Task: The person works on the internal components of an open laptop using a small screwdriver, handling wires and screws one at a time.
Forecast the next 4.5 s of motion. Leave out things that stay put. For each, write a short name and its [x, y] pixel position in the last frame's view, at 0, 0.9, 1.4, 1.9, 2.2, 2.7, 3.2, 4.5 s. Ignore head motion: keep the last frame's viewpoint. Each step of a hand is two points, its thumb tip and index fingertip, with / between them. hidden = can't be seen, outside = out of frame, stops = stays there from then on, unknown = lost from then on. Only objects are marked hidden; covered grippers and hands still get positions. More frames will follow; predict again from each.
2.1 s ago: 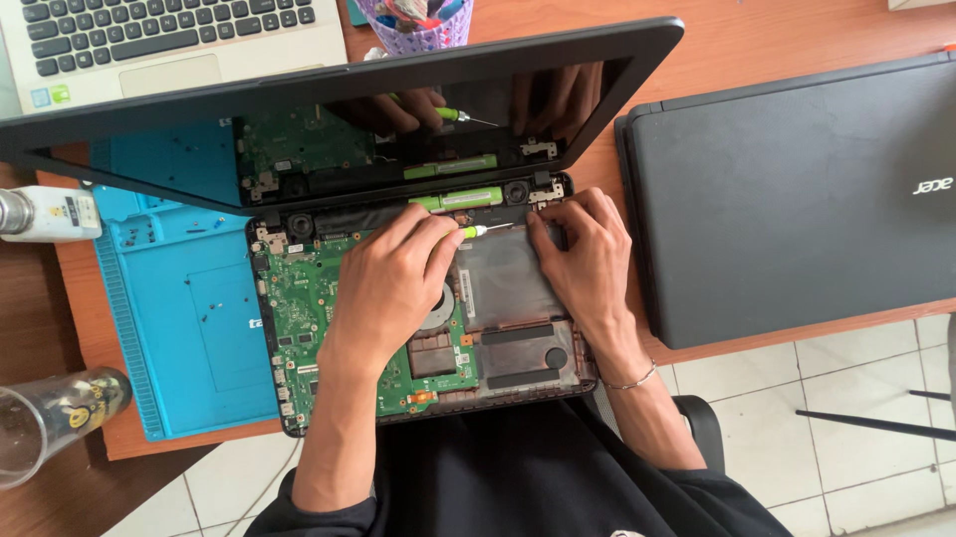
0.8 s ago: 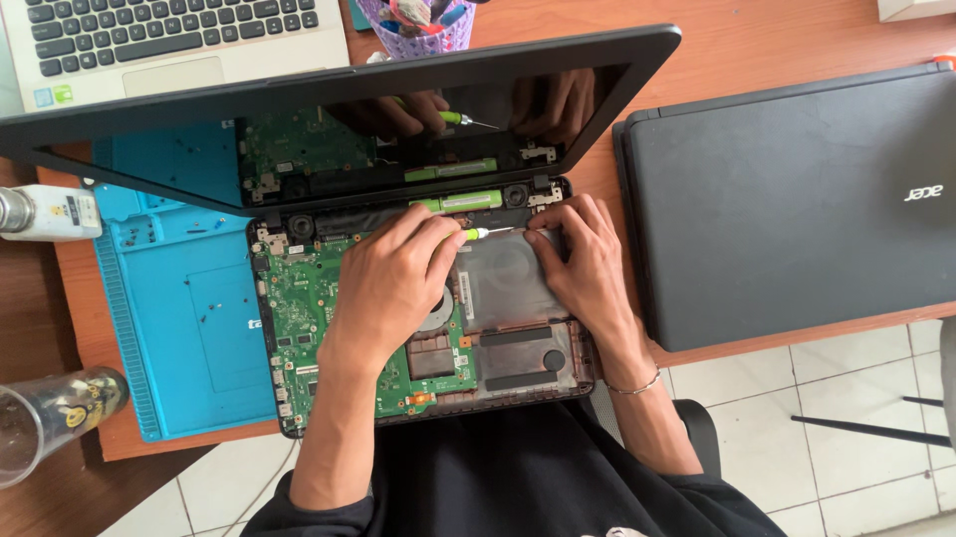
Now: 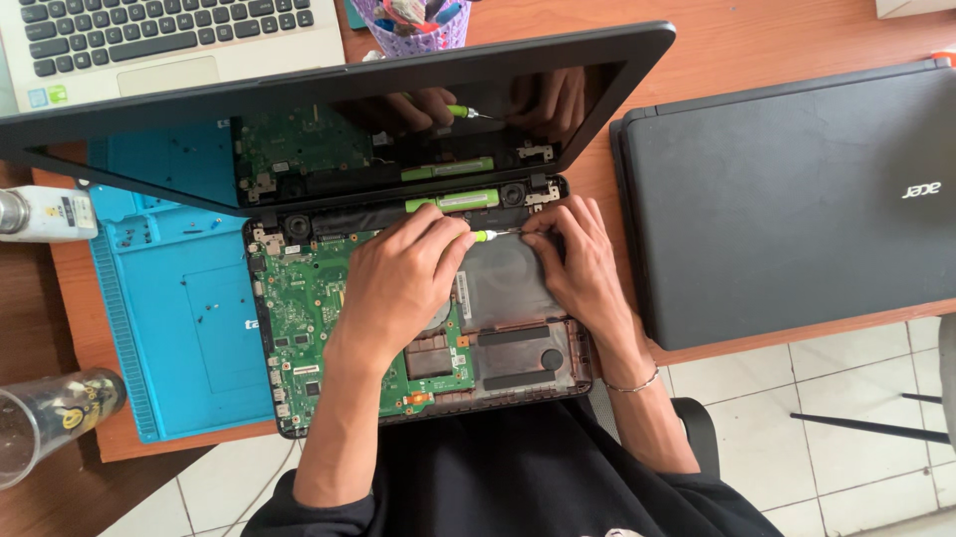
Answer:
small green screwdriver: [484, 236] [500, 228] [500, 199] [503, 192] hidden hidden hidden hidden
left hand: [469, 236]/[461, 237] [493, 235]/[483, 228] [497, 210]/[500, 207] [508, 206]/[507, 204] [521, 211]/[525, 203] [531, 208]/[530, 199] [542, 206]/[538, 204] [546, 204]/[538, 205]
right hand: [531, 236]/[535, 225] [537, 230]/[542, 220] [538, 223]/[560, 199] [540, 222]/[560, 197] [542, 225]/[559, 196] [552, 229]/[564, 197] [559, 227]/[564, 203] [559, 228]/[568, 211]

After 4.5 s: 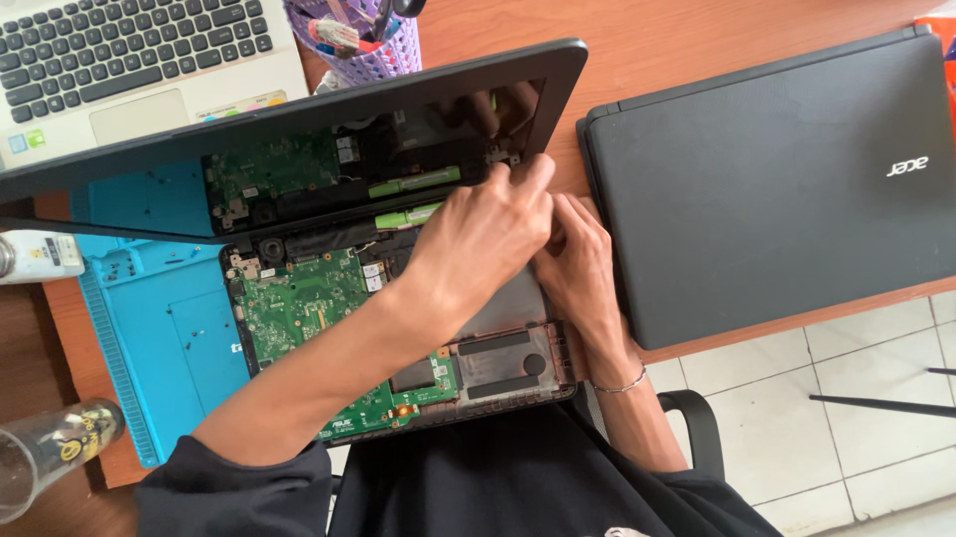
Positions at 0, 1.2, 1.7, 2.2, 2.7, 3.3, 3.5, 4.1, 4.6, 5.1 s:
left hand: [511, 212]/[503, 213] [506, 221]/[503, 213] [495, 222]/[497, 212] [496, 218]/[495, 211] [494, 228]/[494, 215] [499, 226]/[498, 216] [502, 217]/[502, 206] [501, 215]/[497, 207] [501, 221]/[500, 212] [510, 222]/[510, 212]

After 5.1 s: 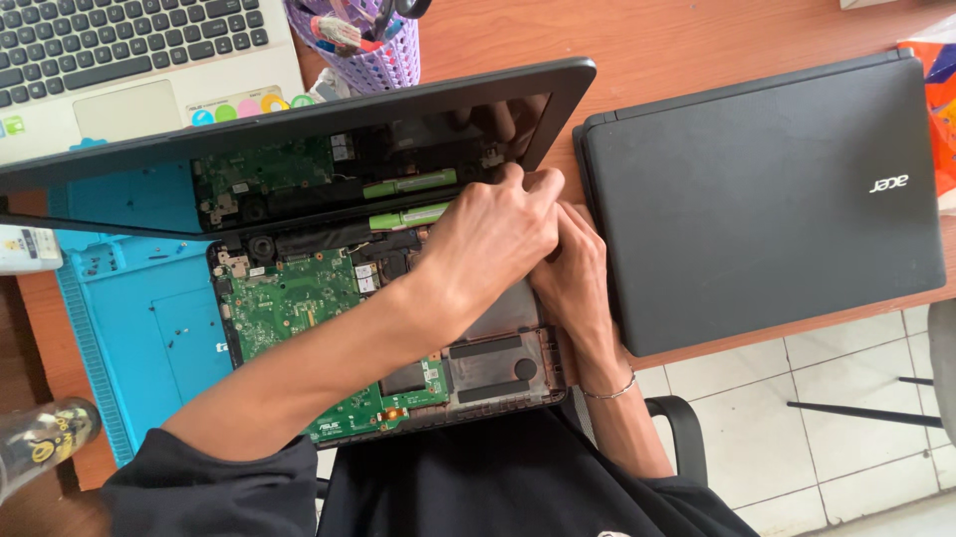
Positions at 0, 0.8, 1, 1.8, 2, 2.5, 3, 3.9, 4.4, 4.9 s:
left hand: [508, 224]/[508, 214] [495, 217]/[492, 210] [502, 221]/[499, 214] [524, 214]/[525, 208] [489, 210]/[490, 202] [505, 219]/[498, 214] [513, 216]/[509, 210] [499, 213]/[491, 207] [499, 216]/[490, 210] [490, 214]/[485, 211]

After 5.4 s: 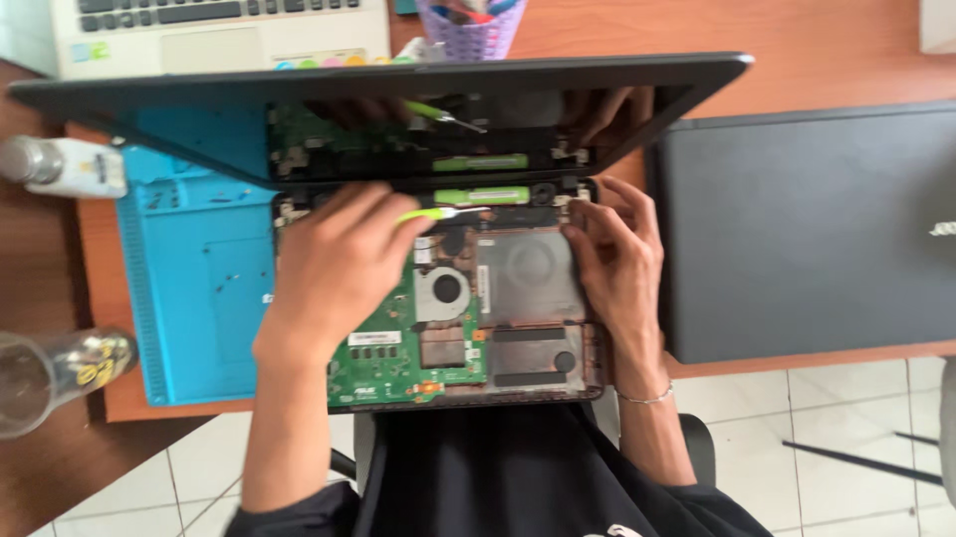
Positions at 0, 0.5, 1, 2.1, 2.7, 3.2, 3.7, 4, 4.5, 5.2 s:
small green screwdriver: [436, 213] [184, 317] [203, 353] [208, 348] [361, 328] [360, 326] [258, 335] [223, 333] [223, 327] [236, 301]
left hand: [423, 221]/[404, 222] [179, 324]/[171, 323] [196, 361]/[191, 359] [196, 357]/[199, 357] [344, 333]/[339, 337] [345, 331]/[341, 333] [244, 344]/[248, 344] [211, 346]/[214, 346] [211, 338]/[217, 338] [230, 312]/[224, 306]
right hand: [567, 229]/[576, 204] [534, 243]/[538, 227] [448, 280]/[454, 267] [449, 284]/[448, 260] [425, 324]/[419, 282] [427, 312]/[427, 297] [346, 296]/[346, 286] [309, 273]/[308, 264] [286, 266]/[287, 260] [318, 257]/[309, 241]

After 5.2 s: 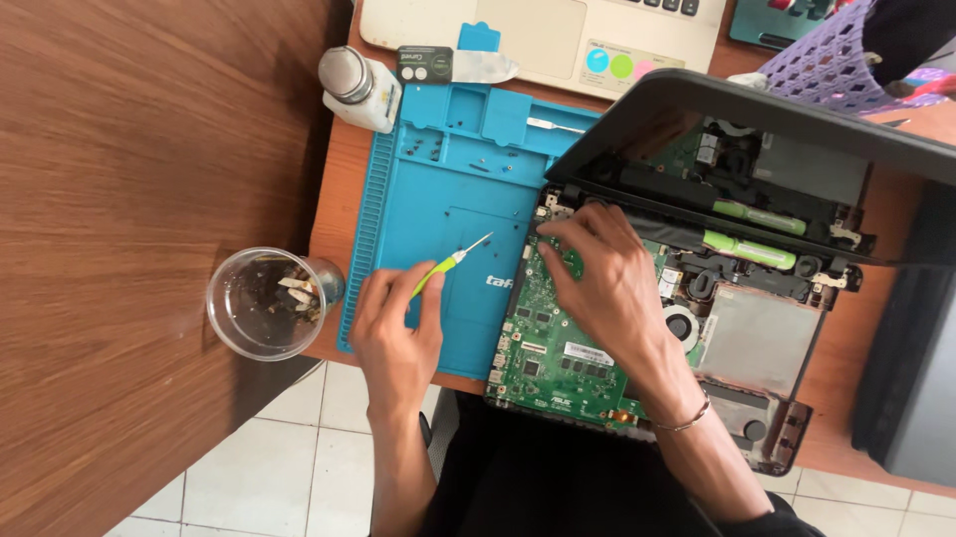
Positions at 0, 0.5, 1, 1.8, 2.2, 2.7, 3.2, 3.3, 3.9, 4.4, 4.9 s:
small green screwdriver: [445, 265] [470, 243] [481, 274] [467, 279] [439, 273] [433, 262] [432, 206] [423, 204] [405, 202] [403, 196] [447, 258]
left hand: [437, 275]/[431, 266] [463, 252]/[457, 243] [464, 274]/[460, 275] [449, 282]/[447, 287] [423, 279]/[420, 277] [422, 268]/[419, 264] [419, 216]/[413, 216] [411, 215]/[406, 218] [401, 213]/[393, 205] [398, 208]/[395, 204] [430, 262]/[428, 259]
right hand: [545, 248]/[545, 230] [554, 246]/[553, 235] [540, 266]/[543, 241] [559, 275]/[563, 258] [526, 250]/[531, 240] [510, 230]/[516, 225] [521, 238]/[527, 219] [521, 238]/[526, 218] [514, 240]/[516, 217] [516, 238]/[516, 216] [518, 245]/[520, 195]

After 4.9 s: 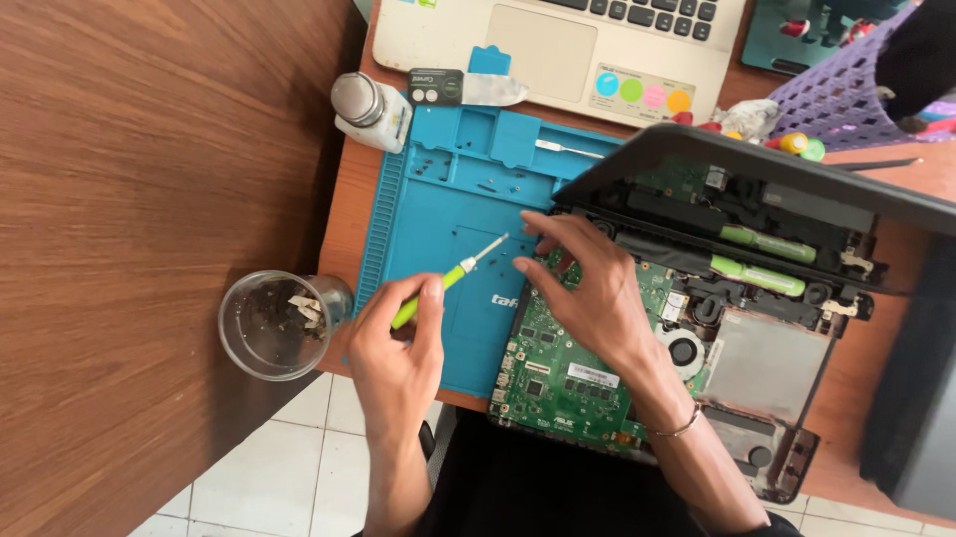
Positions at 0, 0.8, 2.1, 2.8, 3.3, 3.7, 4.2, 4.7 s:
small green screwdriver: [451, 277] [497, 270] [478, 306] [501, 313] [589, 329] [638, 337] [694, 327] [806, 317]
left hand: [434, 282]/[432, 278] [489, 271]/[487, 268] [462, 305]/[460, 303] [489, 312]/[483, 311] [576, 335]/[580, 319] [624, 342]/[632, 327] [684, 332]/[680, 318] [798, 316]/[793, 306]
right hand: [522, 266]/[525, 216] [567, 270]/[561, 240] [531, 287]/[531, 260] [560, 298]/[557, 280] [626, 319]/[624, 305] [662, 340]/[669, 310] [834, 335]/[874, 312] [802, 312]/[840, 266]

